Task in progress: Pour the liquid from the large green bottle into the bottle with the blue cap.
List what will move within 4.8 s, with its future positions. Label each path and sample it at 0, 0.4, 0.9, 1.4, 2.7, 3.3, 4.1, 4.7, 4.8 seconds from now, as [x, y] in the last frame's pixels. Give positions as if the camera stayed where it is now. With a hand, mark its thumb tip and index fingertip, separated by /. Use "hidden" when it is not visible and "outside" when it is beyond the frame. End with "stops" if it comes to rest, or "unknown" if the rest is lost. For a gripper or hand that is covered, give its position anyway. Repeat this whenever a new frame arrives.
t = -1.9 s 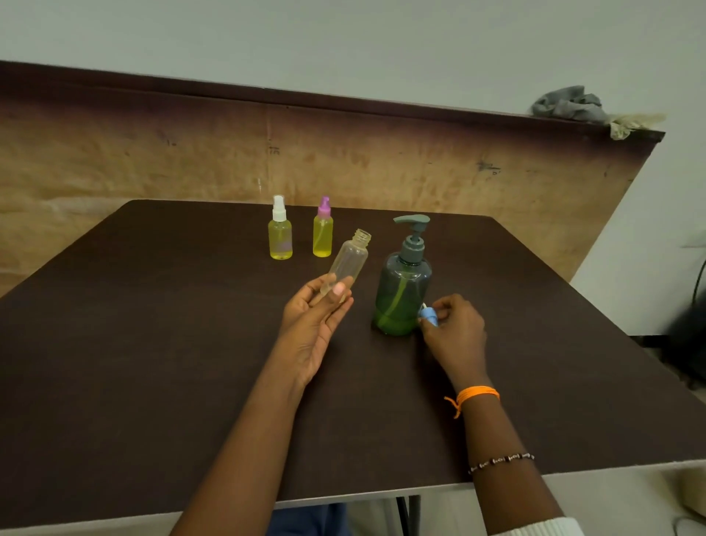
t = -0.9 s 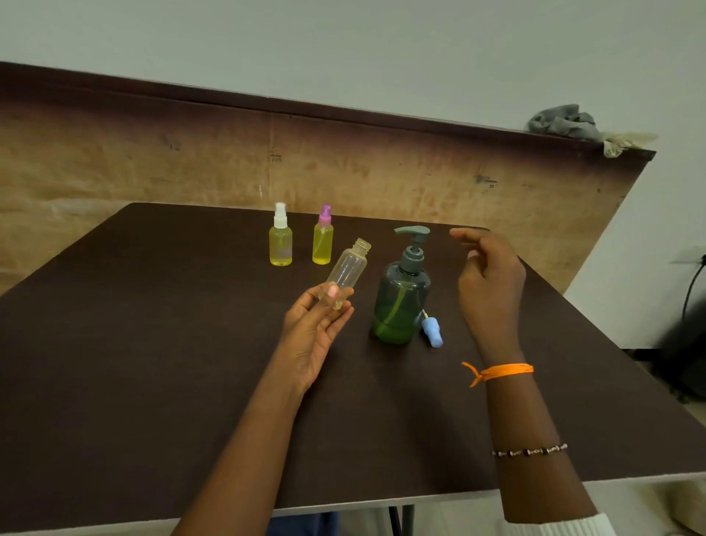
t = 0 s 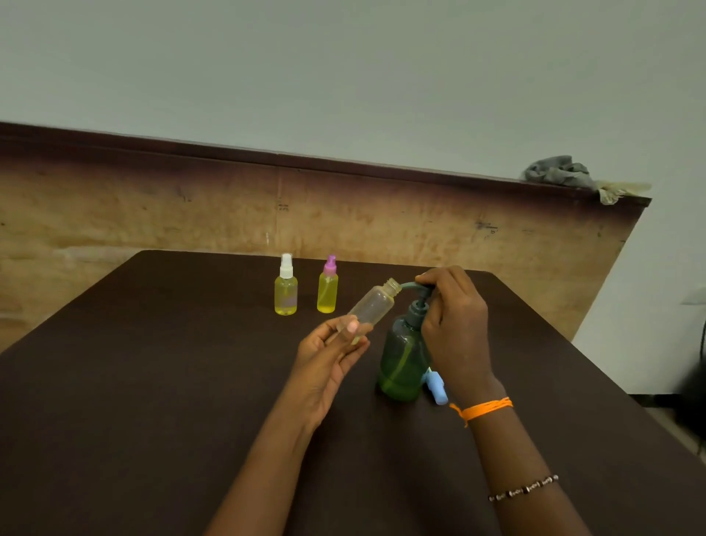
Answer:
left hand: [355, 324]/[360, 317] [349, 320]/[355, 311] [351, 317]/[360, 311] [357, 316]/[360, 303] stops
right hand: [442, 289]/[420, 280] [427, 290]/[408, 280] [432, 302]/[420, 286] [433, 307]/[423, 287] [425, 313]/[425, 286] [436, 311]/[423, 285] [434, 307]/[422, 285] [440, 303]/[424, 286] [441, 295]/[426, 286]

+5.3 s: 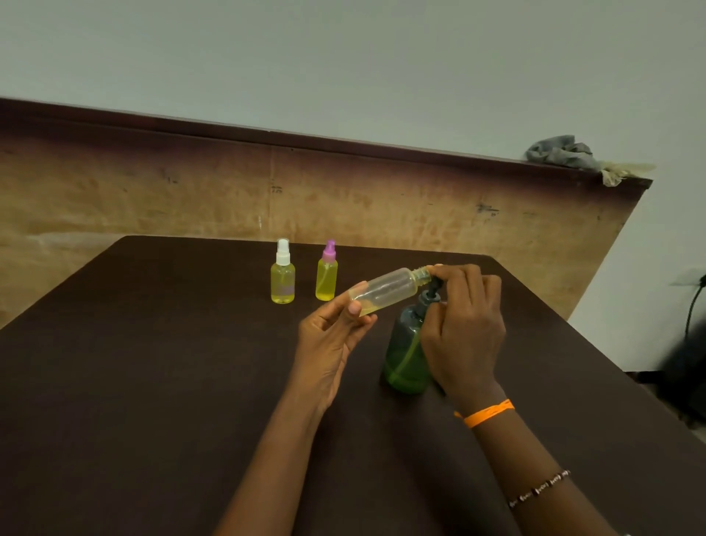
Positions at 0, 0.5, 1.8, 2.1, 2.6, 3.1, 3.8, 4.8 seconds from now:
right hand: [444, 298]/[433, 270] [444, 288]/[434, 271] [441, 318]/[441, 271] [439, 305]/[433, 269] [439, 299]/[433, 268] [438, 293]/[433, 271] [444, 304]/[433, 274] [453, 293]/[436, 271]

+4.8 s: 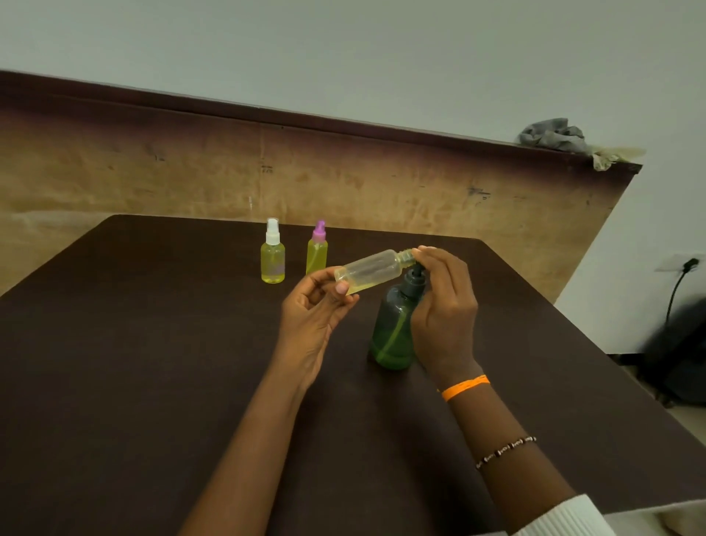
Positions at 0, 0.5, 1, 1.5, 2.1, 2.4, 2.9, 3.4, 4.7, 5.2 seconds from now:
right hand: [437, 271]/[422, 249] [439, 270]/[422, 251] [438, 279]/[423, 251] [438, 263]/[420, 255] [437, 258]/[418, 255] [437, 276]/[418, 252] [443, 272]/[422, 252] [435, 282]/[420, 249] [438, 250]/[422, 254] [442, 248]/[424, 252]

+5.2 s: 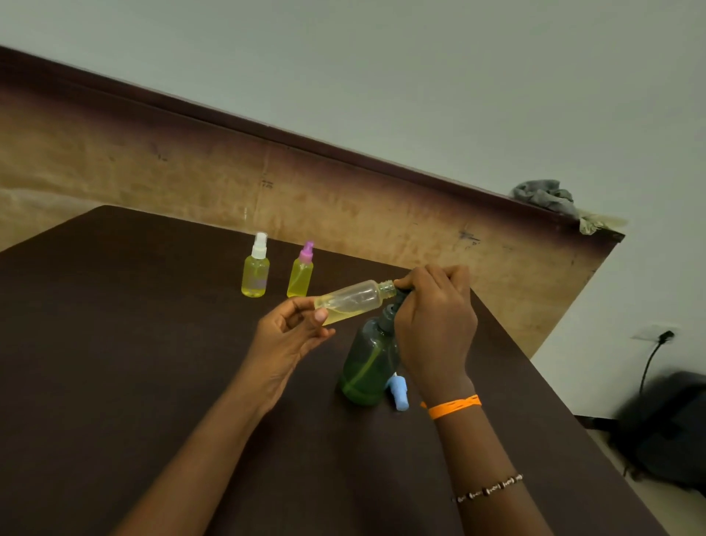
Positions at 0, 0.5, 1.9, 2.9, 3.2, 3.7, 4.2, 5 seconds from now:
right hand: [420, 286]/[403, 287] [420, 288]/[402, 287] [416, 299]/[398, 287] [414, 305]/[399, 285] [411, 316]/[402, 284] [412, 319]/[404, 283] [417, 310]/[405, 285] [419, 301]/[399, 284]

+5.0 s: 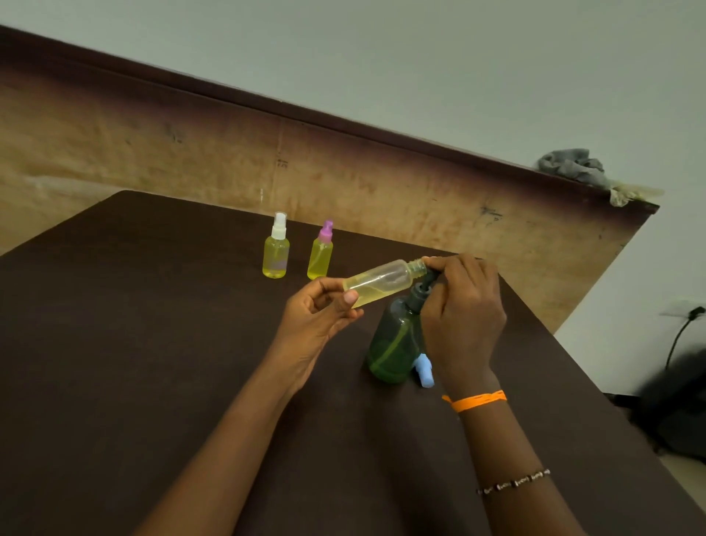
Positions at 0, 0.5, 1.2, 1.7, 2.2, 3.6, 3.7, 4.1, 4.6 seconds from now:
right hand: [448, 279]/[426, 262] [450, 268]/[429, 262] [448, 287]/[427, 260] [446, 282]/[425, 261] [447, 284]/[427, 260] [443, 292]/[429, 257] [437, 310]/[430, 263] [448, 280]/[428, 260] [442, 281]/[426, 260]

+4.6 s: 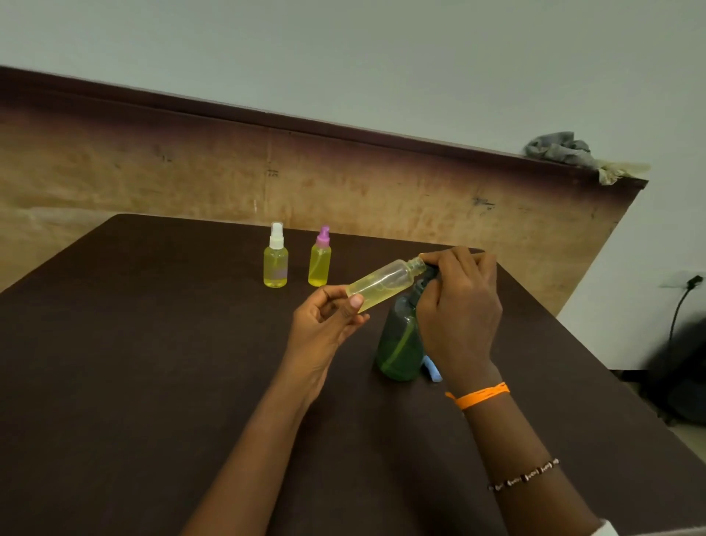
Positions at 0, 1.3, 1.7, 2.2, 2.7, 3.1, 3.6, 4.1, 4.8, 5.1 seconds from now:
right hand: [442, 276]/[424, 257] [438, 294]/[426, 260] [436, 300]/[423, 258] [447, 291]/[430, 261] [446, 268]/[427, 272] [447, 265]/[429, 270] [447, 289]/[427, 261] [448, 284]/[428, 263] [449, 269]/[429, 267] [452, 273]/[427, 261]

